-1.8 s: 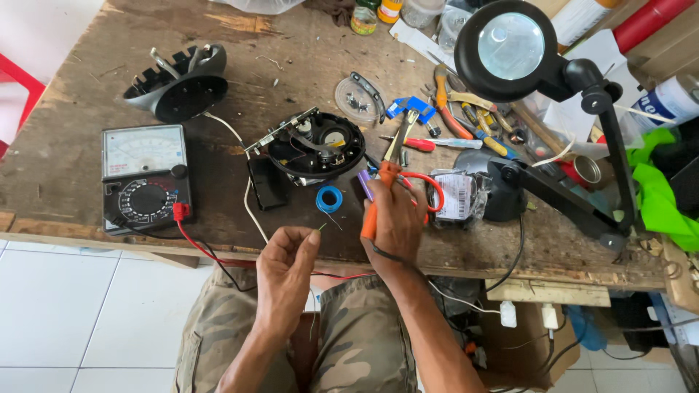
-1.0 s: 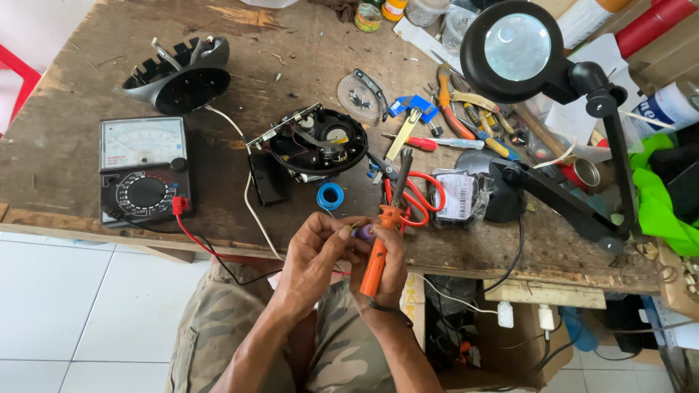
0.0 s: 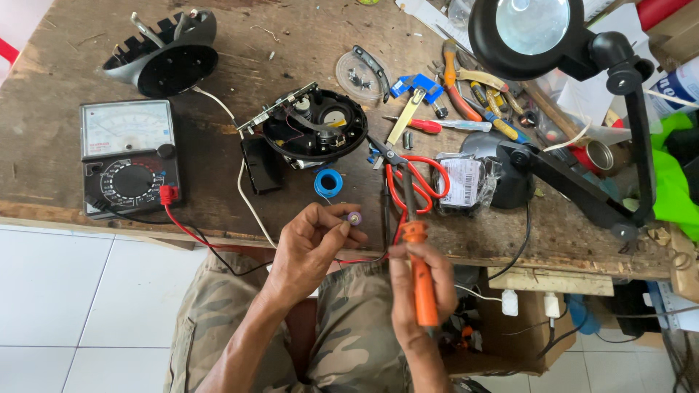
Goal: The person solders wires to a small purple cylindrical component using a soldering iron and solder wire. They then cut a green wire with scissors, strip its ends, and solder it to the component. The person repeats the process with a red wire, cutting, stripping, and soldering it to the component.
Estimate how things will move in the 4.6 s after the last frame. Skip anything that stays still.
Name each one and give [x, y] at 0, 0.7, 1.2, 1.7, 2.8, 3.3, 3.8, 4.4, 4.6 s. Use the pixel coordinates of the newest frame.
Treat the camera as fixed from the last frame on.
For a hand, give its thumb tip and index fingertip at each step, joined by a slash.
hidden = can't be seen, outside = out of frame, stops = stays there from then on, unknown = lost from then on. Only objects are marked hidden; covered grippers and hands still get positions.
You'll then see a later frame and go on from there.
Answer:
orange soldering iron: [414, 233] [427, 274] [422, 272] [424, 273] [422, 273] [422, 271] [428, 271] [466, 278] [510, 291]
right hand: [398, 269]/[412, 257] [445, 296]/[445, 284] [438, 292]/[438, 281] [439, 292]/[441, 282] [437, 293]/[438, 284] [436, 293]/[437, 283] [444, 291]/[445, 281] [481, 303]/[482, 288] [523, 318]/[523, 303]

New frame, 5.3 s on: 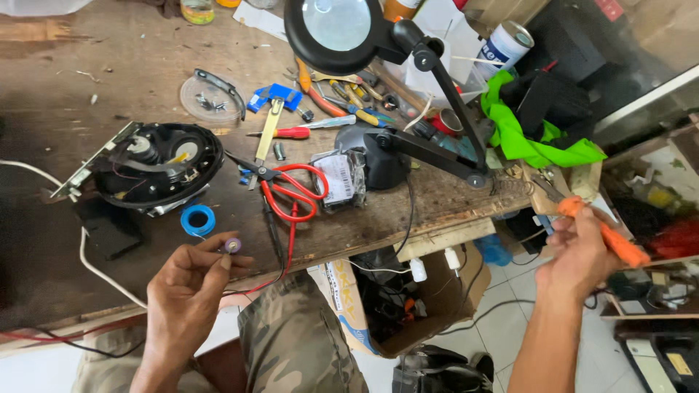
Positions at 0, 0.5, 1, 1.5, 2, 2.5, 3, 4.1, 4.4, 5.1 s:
orange soldering iron: [571, 207] [571, 202] [519, 199] stops
purple cylindrical battery: [230, 246] [237, 243] [231, 240] [260, 269] [259, 243] [245, 228] [242, 230] [242, 230] [245, 229] [238, 239]
thin green wire: hidden hidden hidden hidden [154, 285] [152, 248] [165, 259] [148, 252] [142, 250] [145, 262]
left hand: [227, 267]/[227, 277] [231, 261]/[228, 274] [231, 260]/[232, 267] [249, 289]/[250, 292] [144, 305]/[154, 310] [144, 262]/[156, 264] [171, 274]/[178, 281] [147, 273]/[157, 269] [136, 272]/[149, 262] [149, 284]/[154, 279]
right hand: [582, 217]/[580, 219] [583, 206]/[600, 215] [519, 210]/[522, 210] [260, 288]/[252, 260] [251, 238]/[255, 223] [246, 232]/[255, 209] [189, 359]/[175, 346] [261, 270]/[254, 263] [261, 259]/[251, 257] [257, 260]/[245, 260]

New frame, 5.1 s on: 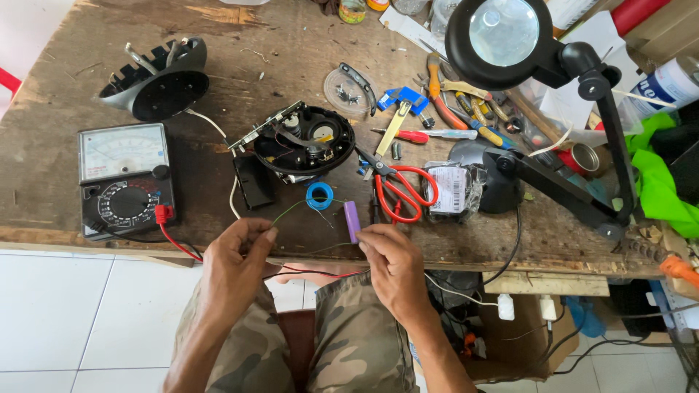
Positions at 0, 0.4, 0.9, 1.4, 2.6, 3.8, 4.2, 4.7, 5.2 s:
red-handled scissors: [391, 180] [391, 180] [391, 180] [391, 180] [391, 180] [329, 281] [307, 265] [336, 265] [366, 266]
thin green wire: [274, 222] [278, 215] [264, 236] [263, 236] [271, 226] [271, 221] [278, 228] [305, 269] [312, 285]
left hand: [272, 241]/[275, 238] [287, 250]/[278, 225] [338, 277]/[342, 274] [336, 276]/[340, 275] [269, 242]/[277, 244] [269, 233]/[274, 235] [270, 245]/[279, 243] [271, 245]/[276, 246] [279, 253]/[283, 257]
right hand: [362, 247]/[352, 244] [358, 255]/[360, 255] [352, 272]/[348, 271] [348, 273]/[347, 269] [370, 257]/[371, 264] [324, 314]/[324, 280] [293, 296]/[307, 273] [314, 287]/[322, 280] [335, 298]/[350, 262]

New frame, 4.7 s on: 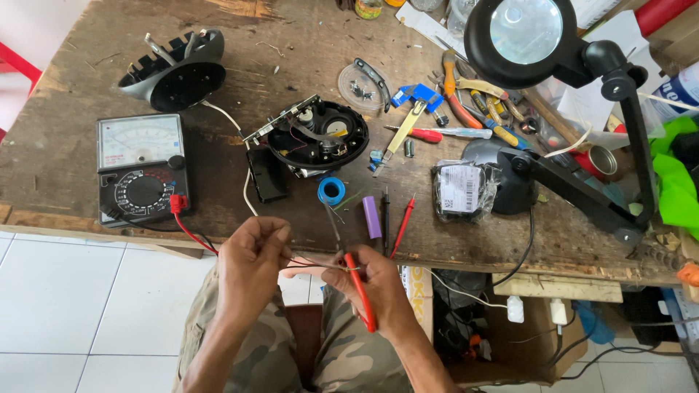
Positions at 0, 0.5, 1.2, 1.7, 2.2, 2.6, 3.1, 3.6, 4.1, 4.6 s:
red-handled scissors: [348, 260] [380, 262] [351, 293] [352, 295] [351, 298] [354, 304] [402, 246] [417, 187] [409, 190] [409, 190]
thin green wire: [317, 263] [325, 279] [365, 332] [336, 371] [322, 363] [310, 358] [314, 338] [320, 340] [305, 321] [317, 292]
left hand: [284, 238]/[289, 238] [292, 245]/[296, 250] [321, 274]/[327, 283] [327, 279]/[335, 282] [327, 279]/[330, 294] [343, 286]/[332, 304] [315, 274]/[328, 283] [319, 267]/[321, 276] [319, 244]/[319, 252] [333, 225]/[335, 229]
right hand: [326, 281]/[334, 274] [347, 293]/[363, 257] [327, 319]/[342, 286] [330, 318]/[340, 289] [339, 319]/[339, 295] [337, 328]/[339, 307] [384, 263]/[402, 247] [418, 207]/[431, 188] [340, 232]/[353, 229] [346, 231]/[348, 231]

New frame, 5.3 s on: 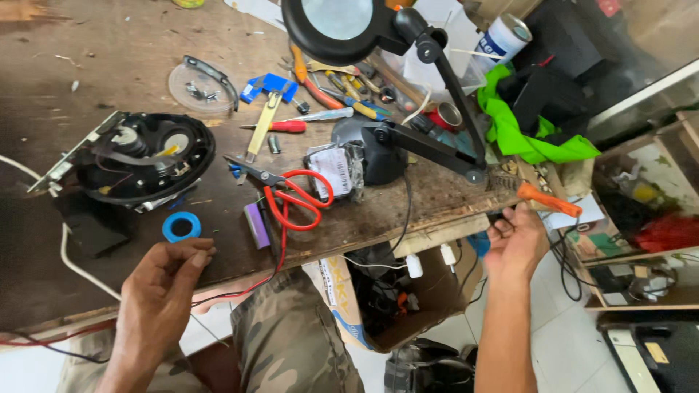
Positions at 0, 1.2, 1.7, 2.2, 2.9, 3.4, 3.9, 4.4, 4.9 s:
orange soldering iron: [526, 191] [379, 251] [291, 253] [288, 257] stops
right hand: [520, 211]/[516, 216] [408, 265]/[395, 254] [316, 258]/[313, 253] [311, 261]/[310, 256] [311, 262]/[310, 257] [312, 261]/[310, 257] [307, 264]/[307, 252] stops

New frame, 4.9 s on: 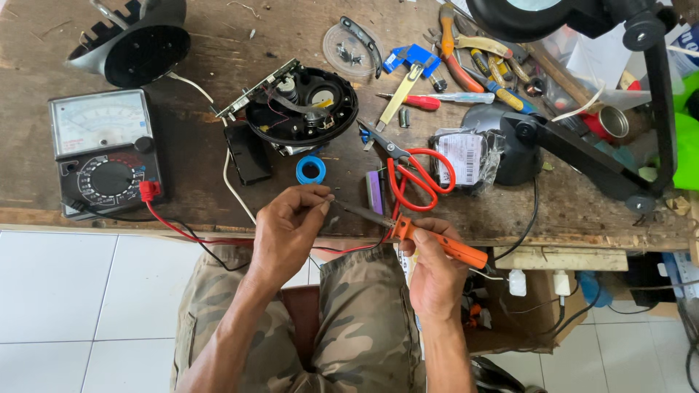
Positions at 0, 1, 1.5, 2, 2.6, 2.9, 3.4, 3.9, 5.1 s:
orange soldering iron: [402, 227] [402, 228] [404, 229] [422, 223] [395, 236] [405, 222] [416, 227] [437, 227] [407, 216]
thin green wire: [315, 263] [315, 262] [316, 263] [321, 244] [329, 243] [312, 215] [301, 221] [348, 230] [335, 237]
left hand: [325, 213]/[325, 213] [325, 213]/[326, 213] [326, 213]/[327, 212] [312, 205]/[318, 208] [308, 204]/[312, 204] [291, 217]/[285, 207] [360, 262]/[370, 255] [345, 248]/[353, 250] [333, 246]/[334, 243]
right hand: [418, 242]/[418, 230] [417, 242]/[418, 230] [420, 241]/[419, 229] [437, 261]/[439, 232] [378, 284]/[390, 263] [391, 259]/[405, 241] [406, 265]/[421, 249] [429, 269]/[443, 250] [412, 254]/[413, 235]

